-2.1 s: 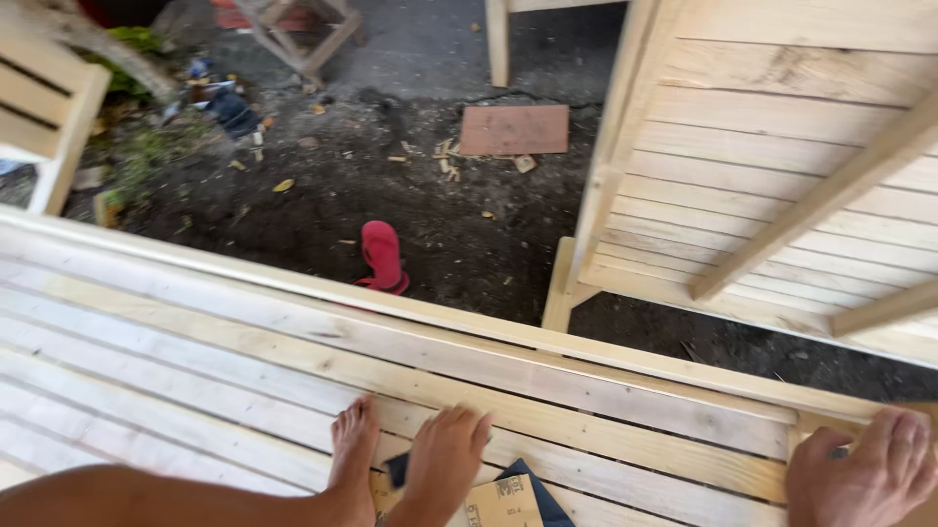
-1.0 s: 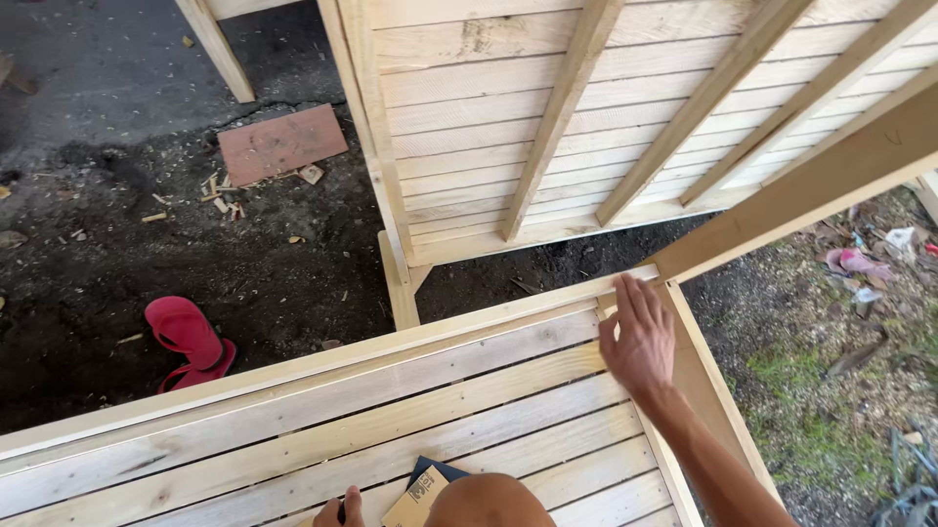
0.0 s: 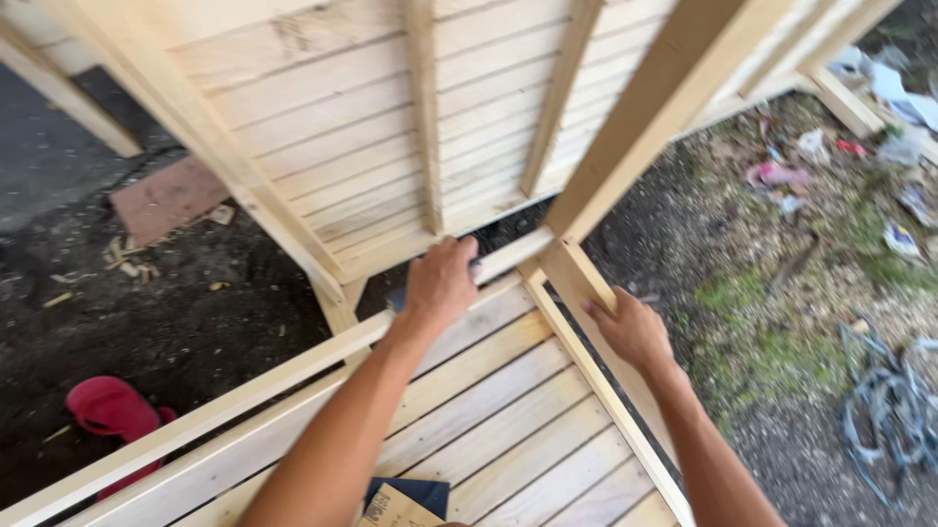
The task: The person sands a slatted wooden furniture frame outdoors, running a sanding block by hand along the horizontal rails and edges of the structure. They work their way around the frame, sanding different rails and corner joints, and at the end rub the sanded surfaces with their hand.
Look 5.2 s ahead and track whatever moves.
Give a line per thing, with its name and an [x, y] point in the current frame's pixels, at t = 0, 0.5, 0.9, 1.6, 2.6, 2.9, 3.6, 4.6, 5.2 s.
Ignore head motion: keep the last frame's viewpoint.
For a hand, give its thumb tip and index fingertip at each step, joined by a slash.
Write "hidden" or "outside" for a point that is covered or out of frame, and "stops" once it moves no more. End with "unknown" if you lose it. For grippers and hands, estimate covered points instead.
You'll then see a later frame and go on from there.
dark folded piece of sandpaper: [432, 285] [468, 251] [482, 252] [489, 248] [517, 237] [468, 272] [487, 273] [538, 227] [506, 245]
left hand: [477, 268]/[471, 255] [505, 251]/[505, 246] [527, 233]/[519, 239] [531, 235]/[521, 243] [539, 231]/[526, 244] [513, 250]/[500, 257] [532, 240]/[520, 247] [551, 225]/[521, 226] [540, 224]/[528, 231]
right hand: [584, 305]/[599, 307] [591, 288]/[608, 298] stops

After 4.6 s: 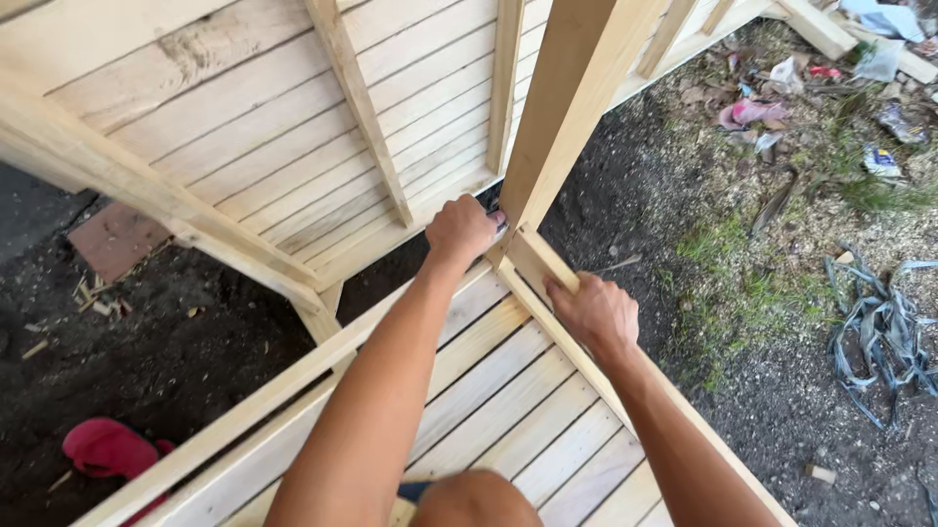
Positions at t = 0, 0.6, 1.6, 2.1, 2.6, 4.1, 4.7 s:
dark folded piece of sandpaper: [490, 218] [458, 243] [472, 227] [464, 236] [237, 519] outside outside
left hand: [502, 215]/[473, 219] [489, 217]/[478, 225] [491, 211]/[476, 222] [491, 216]/[484, 225] [245, 504]/[233, 497] outside outside
right hand: [549, 281]/[573, 303] [547, 277]/[572, 298] [548, 274]/[570, 294] [544, 275]/[572, 293] [476, 247]/[536, 223] [442, 345]/[441, 301] [394, 350]/[387, 283]

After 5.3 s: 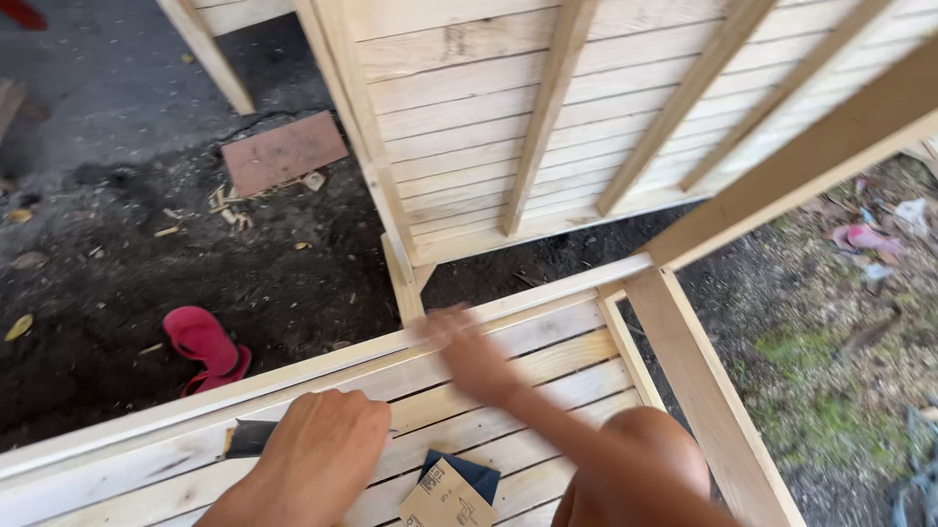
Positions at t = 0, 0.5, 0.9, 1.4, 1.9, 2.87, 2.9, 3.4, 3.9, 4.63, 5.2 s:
dark folded piece of sandpaper: [261, 438] outside [189, 423] [202, 401] [101, 447] outside outside outside outside [78, 472] [84, 471]
left hand: [378, 439]/[368, 442] [318, 522]/[299, 514] [249, 431]/[239, 389] [237, 405]/[227, 392] [164, 432]/[147, 421] [13, 483]/outside [12, 483]/outside outside outside [8, 479]/[34, 479] outside/[33, 477]
right hand: [453, 355]/[422, 320] [588, 293]/[579, 270] [564, 302]/[568, 280] [342, 378]/[367, 345] [210, 437]/[205, 397] [100, 455]/[98, 435] [87, 460]/[90, 439] [6, 488]/[79, 455] [39, 479]/[103, 442] [58, 447]/[131, 426] [61, 444]/[131, 423]

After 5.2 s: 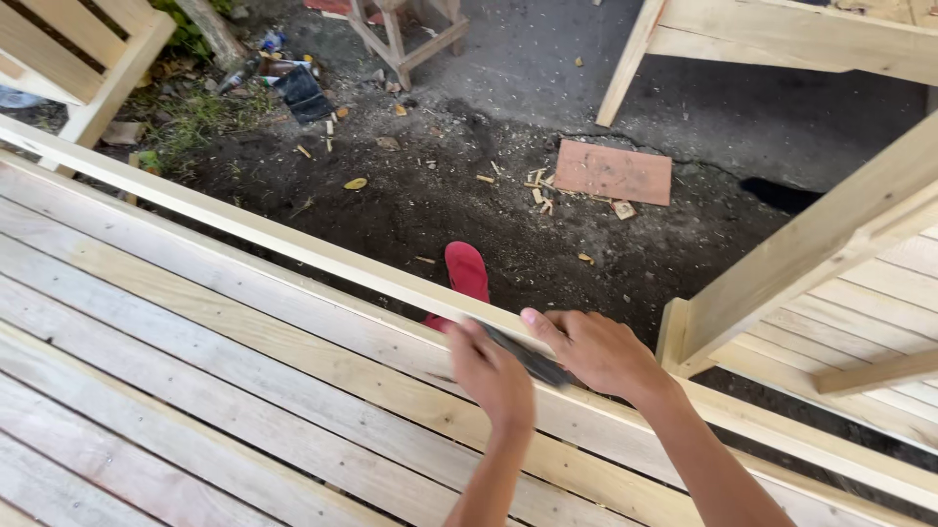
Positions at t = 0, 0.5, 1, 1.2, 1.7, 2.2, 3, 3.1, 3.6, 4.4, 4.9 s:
dark folded piece of sandpaper: [516, 354] [495, 348] [509, 365] [510, 363] [479, 346] [500, 363] [475, 354] [502, 369] [477, 352] [472, 343] [514, 370]
left hand: [450, 309]/[467, 325] [459, 318]/[466, 333] [471, 321]/[475, 332] [470, 316]/[472, 328] [442, 315]/[451, 330] [451, 319]/[456, 327] [447, 322]/[451, 334] [475, 331]/[472, 340] [454, 321]/[456, 331] [439, 322]/[439, 331] [484, 346]/[481, 339]
right hand: [529, 318]/[542, 335] [527, 316]/[535, 332] [528, 315]/[539, 338] [530, 316]/[540, 331] [523, 316]/[544, 341] [471, 321]/[499, 327] [479, 310]/[496, 318] [477, 308]/[492, 312] [484, 306]/[494, 311] [481, 310]/[501, 327] [471, 319]/[499, 318]

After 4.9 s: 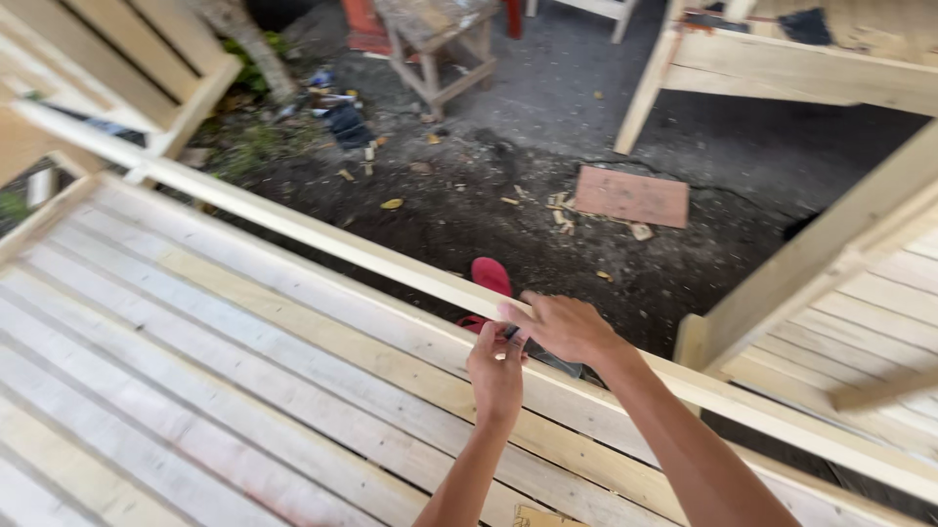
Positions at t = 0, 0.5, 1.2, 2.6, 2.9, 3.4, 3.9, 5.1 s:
dark folded piece of sandpaper: [536, 350] [491, 327] [507, 304] [493, 334] [522, 338] [521, 325] [511, 307] [510, 333]
left hand: [512, 329]/[509, 325] [491, 310]/[484, 310] [499, 312]/[499, 293] [521, 314]/[522, 304] [538, 325]/[516, 306] [524, 329]/[520, 308] [509, 318]/[523, 299] [413, 237]/[403, 248]
right hand: [502, 305]/[524, 311] [502, 327]/[529, 300] [517, 331]/[535, 313] [552, 353]/[581, 340] [551, 352]/[576, 337] [549, 358]/[578, 342] [516, 322]/[537, 298] [527, 326]/[517, 298]

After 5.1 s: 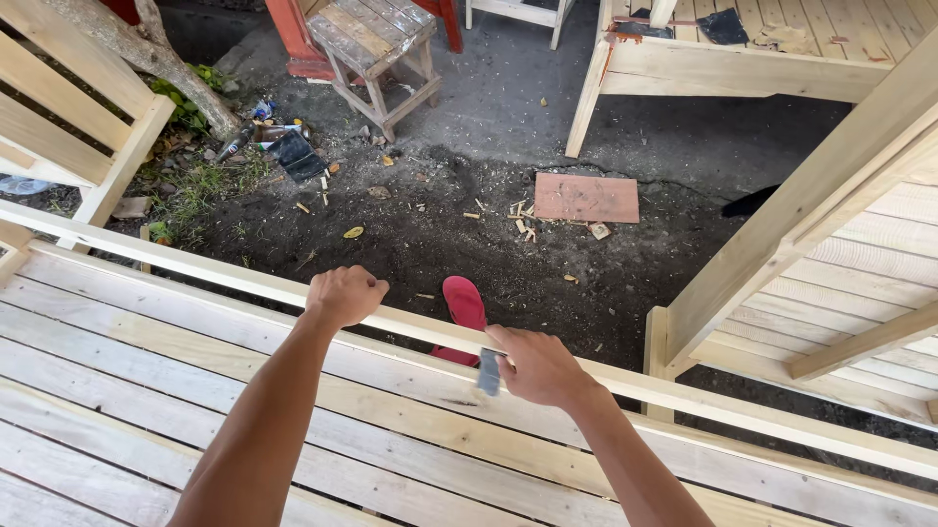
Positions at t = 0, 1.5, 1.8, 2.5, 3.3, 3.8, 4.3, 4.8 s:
dark folded piece of sandpaper: [490, 370] [455, 376] [467, 363] [506, 380] [479, 371] [475, 364] [455, 344] [464, 413]
left hand: [381, 284]/[372, 294] [382, 282]/[373, 287] [382, 281]/[372, 293] [380, 282]/[373, 288] [380, 280]/[372, 295] [382, 280]/[374, 289] [437, 303]/[434, 275] [479, 377]/[472, 373]
right hand: [505, 362]/[492, 335] [484, 345]/[482, 342] [472, 350]/[493, 344] [507, 366]/[488, 347] [460, 351]/[480, 333] [475, 349]/[483, 336] [485, 305]/[499, 332] [510, 294]/[520, 339]

